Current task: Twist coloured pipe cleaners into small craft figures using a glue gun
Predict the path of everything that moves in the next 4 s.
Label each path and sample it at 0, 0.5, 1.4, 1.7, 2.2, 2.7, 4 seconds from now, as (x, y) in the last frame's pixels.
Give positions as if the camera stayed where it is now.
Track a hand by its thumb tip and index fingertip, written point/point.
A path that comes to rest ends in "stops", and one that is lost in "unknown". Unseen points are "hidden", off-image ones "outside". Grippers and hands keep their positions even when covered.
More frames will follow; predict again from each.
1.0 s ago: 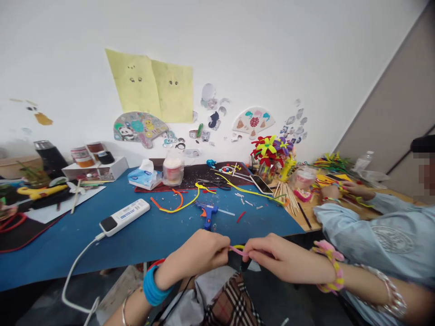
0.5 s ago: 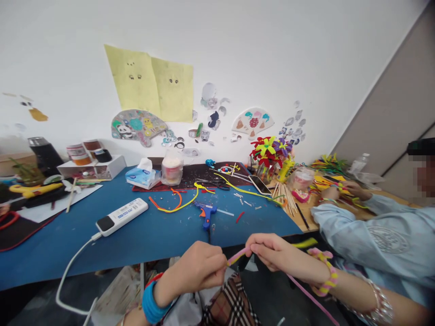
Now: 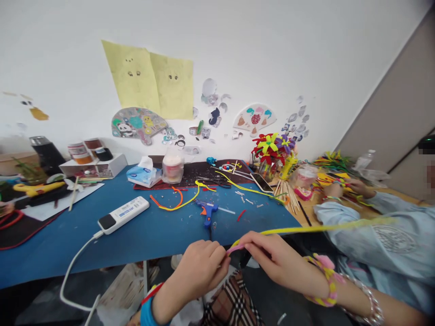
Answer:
pink and yellow pipe cleaner pair: (235, 246) (232, 256) (229, 257) (229, 264) (229, 249) (227, 250) (236, 262)
left hand: (226, 257)/(221, 265) (227, 271)/(222, 277) (217, 259)/(222, 258) (223, 264)/(225, 266) (222, 249)/(221, 250) (220, 242)/(221, 253) (229, 264)/(233, 270)
right hand: (247, 247)/(235, 251) (243, 242)/(236, 238) (242, 259)/(240, 265) (242, 249)/(239, 255) (239, 256)/(234, 259) (239, 269)/(226, 260) (245, 260)/(239, 255)

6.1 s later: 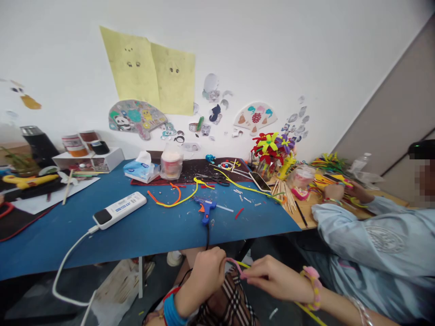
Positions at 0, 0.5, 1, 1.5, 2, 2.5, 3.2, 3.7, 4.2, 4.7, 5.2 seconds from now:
pink and yellow pipe cleaner pair: (233, 262) (247, 293) (241, 274) (238, 263) (234, 248) (237, 256) (234, 267) (234, 269) (229, 262) (231, 260) (243, 272)
left hand: (223, 259)/(225, 266) (243, 297)/(248, 304) (232, 282)/(234, 284) (231, 265)/(234, 273) (228, 249)/(230, 253) (227, 253)/(228, 258) (231, 264)/(225, 262) (231, 271)/(233, 272) (223, 255)/(225, 259) (226, 254)/(228, 257) (238, 272)/(242, 278)
right hand: (247, 281)/(245, 288) (244, 271)/(234, 270) (254, 277)/(241, 276) (257, 283)/(240, 277) (256, 267)/(242, 259) (254, 282)/(228, 250) (244, 267)/(236, 268) (233, 270)/(231, 274) (229, 277)/(229, 282) (230, 263)/(229, 260) (245, 275)/(248, 270)

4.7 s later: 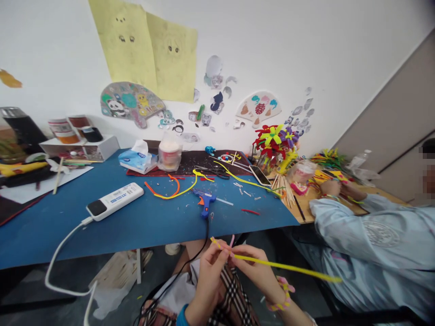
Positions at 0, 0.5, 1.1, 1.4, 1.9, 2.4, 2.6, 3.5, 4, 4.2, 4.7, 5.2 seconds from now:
pink and yellow pipe cleaner pair: (232, 254) (244, 267) (245, 278) (244, 272) (245, 275) (244, 280) (242, 279) (241, 200) (228, 149) (220, 142) (211, 144) (206, 150)
left hand: (227, 249)/(229, 252) (240, 268)/(244, 273) (239, 263)/(240, 270) (238, 261)/(238, 266) (237, 264)/(239, 271) (236, 263)/(238, 271) (234, 266)/(237, 271) (231, 207)/(242, 206) (222, 133)/(222, 138) (217, 128)/(218, 131) (203, 148)/(212, 122) (211, 149)/(217, 142)
right hand: (232, 258)/(229, 255) (246, 270)/(248, 264) (254, 283)/(250, 273) (253, 275)/(248, 268) (250, 274)/(242, 261) (245, 282)/(244, 281) (243, 283)/(245, 279) (242, 203)/(247, 205) (227, 154)/(223, 157) (216, 146)/(211, 145) (209, 148)/(203, 145) (213, 153)/(201, 150)

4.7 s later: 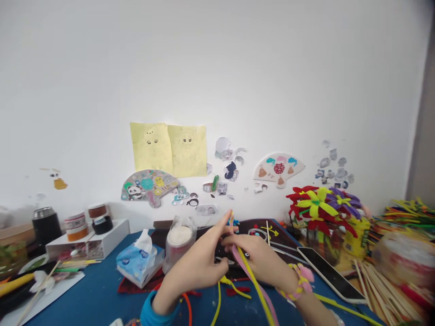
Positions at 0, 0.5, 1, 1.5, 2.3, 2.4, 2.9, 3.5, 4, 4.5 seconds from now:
pink and yellow pipe cleaner pair: (237, 249) (231, 258) (224, 249) (224, 250) (231, 254) (231, 249) (228, 246) stops
left hand: (225, 258)/(233, 214) (239, 257)/(246, 244) (233, 247)/(231, 247) (239, 252)/(237, 254) (243, 257)/(239, 246) (241, 252)/(237, 237) (241, 258)/(239, 231) (241, 255)/(238, 249) (237, 248)/(238, 254) (238, 251)/(238, 250)
right hand: (234, 252)/(223, 247) (242, 260)/(223, 254) (239, 251)/(224, 246) (236, 243)/(233, 242) (234, 251)/(232, 250) (233, 253)/(227, 249) (227, 263)/(233, 265) (228, 271)/(236, 278) (229, 271)/(241, 280) (231, 262)/(235, 268)

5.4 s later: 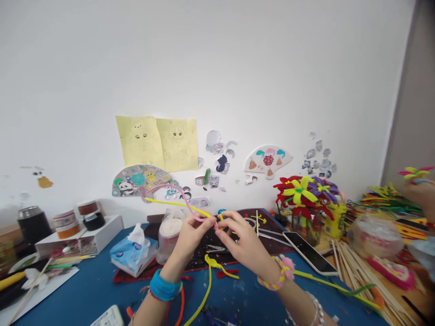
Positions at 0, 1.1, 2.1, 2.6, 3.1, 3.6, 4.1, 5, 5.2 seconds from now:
pink and yellow pipe cleaner pair: (212, 218) (218, 221) (219, 228) (220, 236) (219, 242) (221, 232) (221, 235) (218, 225) (218, 229)
left hand: (214, 218)/(214, 225) (217, 223)/(221, 218) (221, 231)/(220, 235) (224, 239)/(225, 244) (226, 252)/(227, 255) (223, 235)/(222, 241) (221, 235)/(221, 240) (218, 225)/(218, 230) (219, 230)/(219, 234)
right hand: (220, 231)/(216, 232) (226, 229)/(227, 239) (219, 240)/(226, 246) (227, 247)/(225, 261) (229, 264)/(225, 274) (223, 249)/(230, 256) (227, 238)/(219, 255) (221, 230)/(215, 243) (222, 234)/(219, 247)

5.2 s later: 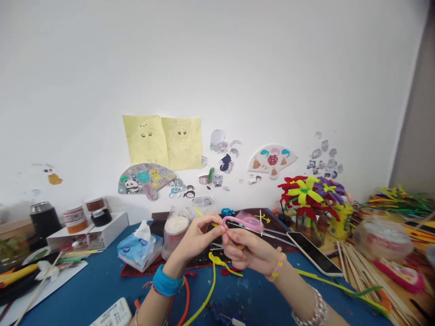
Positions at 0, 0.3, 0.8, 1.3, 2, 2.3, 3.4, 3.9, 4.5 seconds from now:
pink and yellow pipe cleaner pair: (224, 227) (220, 226) (214, 237) (228, 247) (234, 235) (238, 233) (226, 233) (215, 234) (221, 237)
left hand: (226, 228)/(225, 231) (223, 227)/(221, 236) (218, 229)/(206, 244) (223, 243)/(221, 262) (226, 235)/(233, 231) (231, 242)/(240, 236) (221, 229)/(223, 236) (217, 225)/(210, 242) (220, 232)/(217, 243)
right hand: (229, 232)/(226, 245) (224, 236)/(226, 248) (226, 246)/(222, 250) (235, 244)/(242, 259) (242, 235)/(252, 246) (245, 238)/(253, 250) (233, 230)/(227, 248) (228, 241)/(223, 245) (225, 242)/(222, 256)

